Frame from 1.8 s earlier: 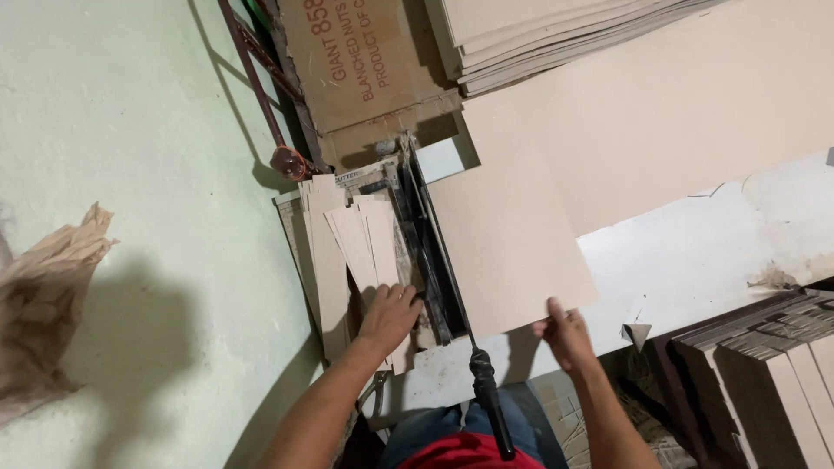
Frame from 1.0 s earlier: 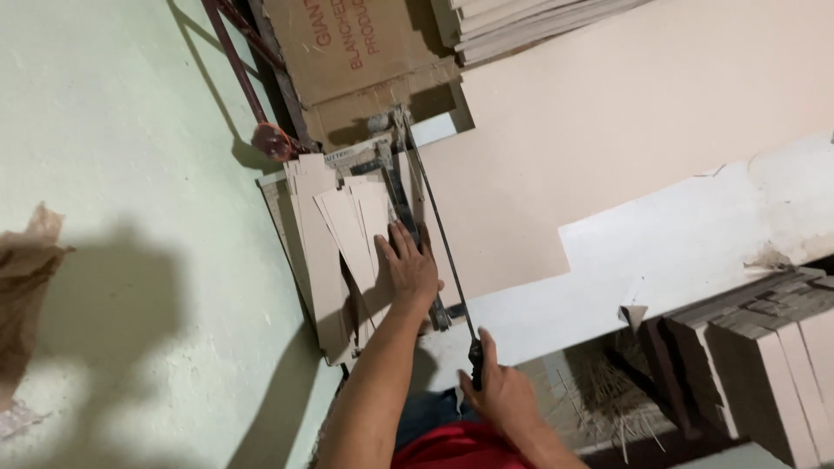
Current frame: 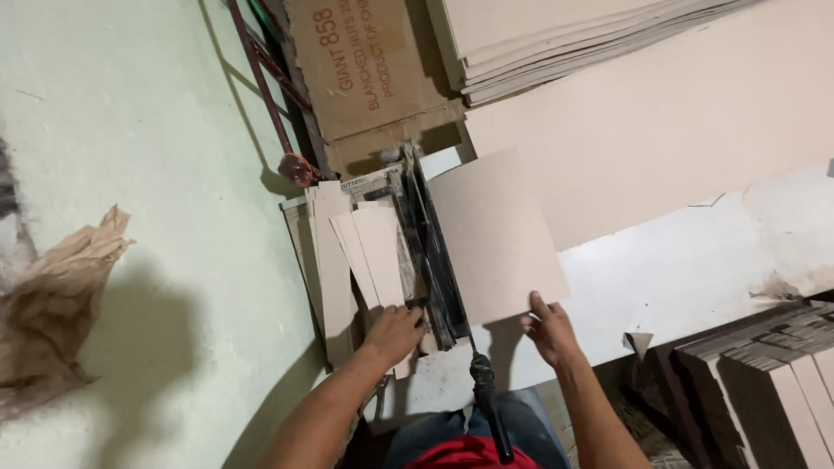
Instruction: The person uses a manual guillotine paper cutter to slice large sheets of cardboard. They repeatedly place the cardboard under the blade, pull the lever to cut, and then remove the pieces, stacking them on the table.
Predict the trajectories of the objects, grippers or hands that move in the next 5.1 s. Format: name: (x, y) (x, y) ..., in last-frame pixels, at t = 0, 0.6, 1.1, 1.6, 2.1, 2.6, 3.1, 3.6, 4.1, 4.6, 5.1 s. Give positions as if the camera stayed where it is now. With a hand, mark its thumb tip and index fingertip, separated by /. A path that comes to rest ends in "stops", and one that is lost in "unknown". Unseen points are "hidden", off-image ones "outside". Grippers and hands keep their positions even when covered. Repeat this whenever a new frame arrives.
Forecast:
cardboard sheet: (498, 237) (476, 240) (481, 242) (485, 236) (490, 247) (465, 242) (467, 245) (470, 241) (469, 248) (462, 263) (453, 250)
guillotine cutter lever with black handle: (464, 323) (464, 323) (452, 278) (461, 308) (465, 314) (465, 314) (456, 291) (458, 293) (465, 317) stops
left hand: (410, 333)/(413, 333) (446, 302)/(427, 251) (446, 309)/(428, 246) (449, 322)/(462, 303) (418, 323)/(425, 314) (446, 303)/(425, 261) (445, 308)/(425, 285) (441, 311)/(442, 255) (423, 364)/(425, 349) (434, 308)/(432, 275) (441, 308)/(425, 266)
right hand: (530, 294)/(535, 301) (500, 308)/(499, 326) (475, 382)/(480, 345) (487, 359)/(492, 338) (542, 291)/(547, 274) (509, 300)/(517, 273) (465, 402)/(484, 346) (467, 392)/(488, 343) (498, 292)/(516, 284) (496, 307)/(497, 298) (488, 314)/(500, 294)

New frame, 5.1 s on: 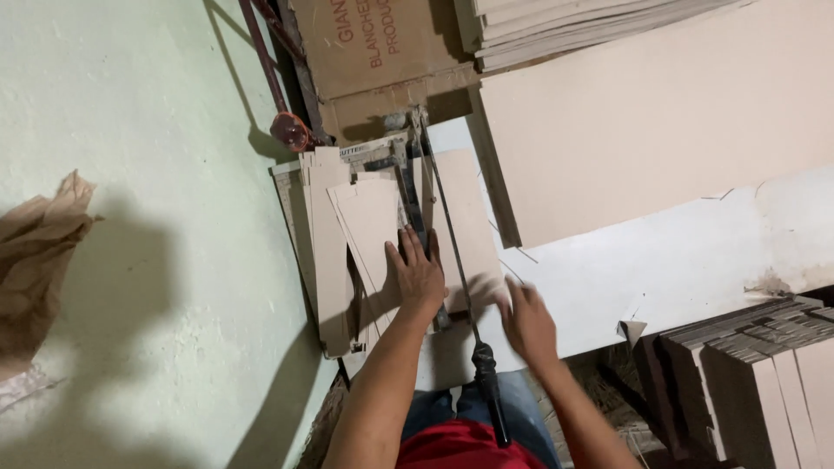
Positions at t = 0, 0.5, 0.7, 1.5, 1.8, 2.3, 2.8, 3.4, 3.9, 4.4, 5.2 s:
cardboard sheet: (459, 231) (470, 230) (476, 232) (461, 234) (460, 232) (462, 245) (449, 229) (457, 228) (473, 232) (471, 230) (443, 239)
guillotine cutter lever with black handle: (467, 296) (453, 255) (455, 257) (467, 300) (467, 300) (467, 300) (467, 300) (459, 269) (454, 252) (469, 301) (469, 301)
left hand: (442, 291)/(427, 245) (446, 292)/(433, 230) (447, 292)/(434, 229) (445, 295)/(444, 294) (458, 304)/(460, 301) (398, 336)/(411, 327) (446, 278)/(431, 228) (442, 285)/(430, 223) (446, 283)/(430, 221) (450, 317)/(445, 324) (410, 312)/(419, 309)
right hand: (493, 301)/(505, 280) (469, 361)/(480, 327) (469, 362)/(480, 326) (477, 294)/(510, 281) (488, 285)/(507, 277) (489, 300)/(489, 280) (484, 287)/(479, 262) (466, 378)/(482, 336) (478, 360)/(483, 325) (487, 298)/(491, 300) (463, 276)/(466, 277)

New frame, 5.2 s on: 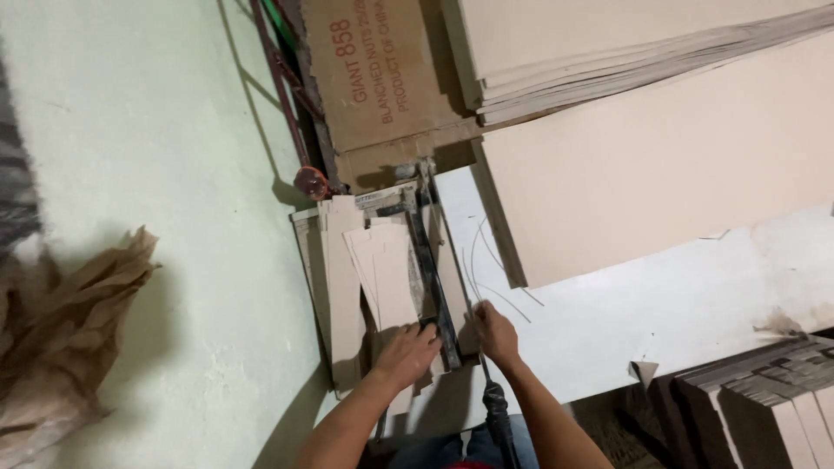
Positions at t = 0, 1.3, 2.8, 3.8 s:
guillotine cutter lever with black handle: (476, 332) (465, 297) (482, 360) (470, 335)
left hand: (422, 352)/(430, 349) (451, 323)/(440, 267) (401, 393)/(399, 402) (431, 455)/(433, 440)
right hand: (473, 316)/(475, 317) (478, 415)/(497, 375) (507, 459)/(511, 403) outside

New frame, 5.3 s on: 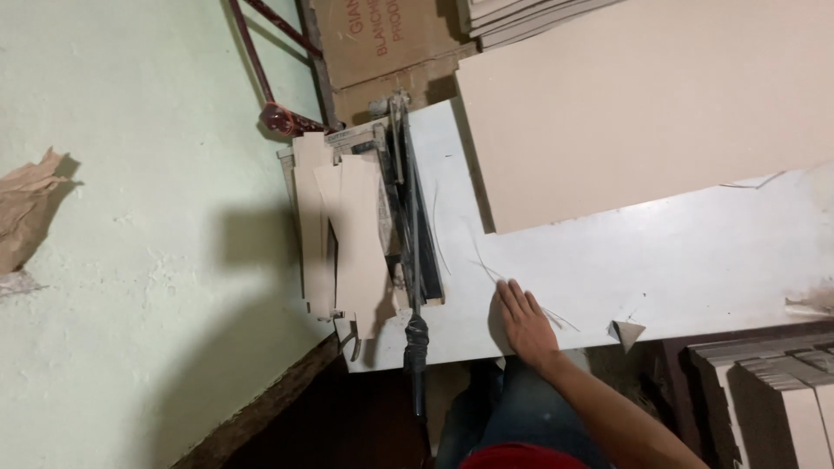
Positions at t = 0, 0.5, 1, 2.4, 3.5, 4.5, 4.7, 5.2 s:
thin cardboard trimmings: (502, 280) (514, 292) (529, 303) hidden hidden hidden hidden hidden
right hand: (509, 318)/(495, 294) (474, 307)/(461, 276) (529, 329)/(550, 308) (616, 394)/(622, 364) (314, 239)/(361, 237) (290, 235)/(342, 237) (289, 236)/(345, 237) (305, 241)/(347, 229)

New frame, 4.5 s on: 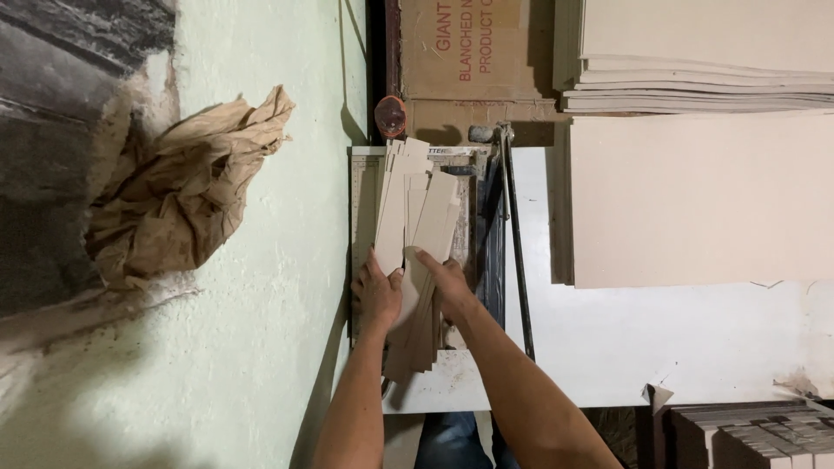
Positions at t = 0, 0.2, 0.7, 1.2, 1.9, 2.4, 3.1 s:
pile of cardboard strips: (413, 254) (410, 252) (412, 254) (426, 252) (410, 258) (393, 287) (403, 306)
left hand: (396, 268)/(367, 250) (397, 268)/(367, 251) (397, 268)/(366, 251) (370, 239)/(363, 249) (410, 255)/(379, 259) (396, 282)/(384, 293) (412, 311)/(396, 316)
right hand: (403, 240)/(430, 250) (404, 241)/(434, 251) (412, 250)/(440, 243) (437, 231)/(458, 215) (418, 246)/(421, 260) (407, 288)/(431, 293) (420, 326)/(438, 326)

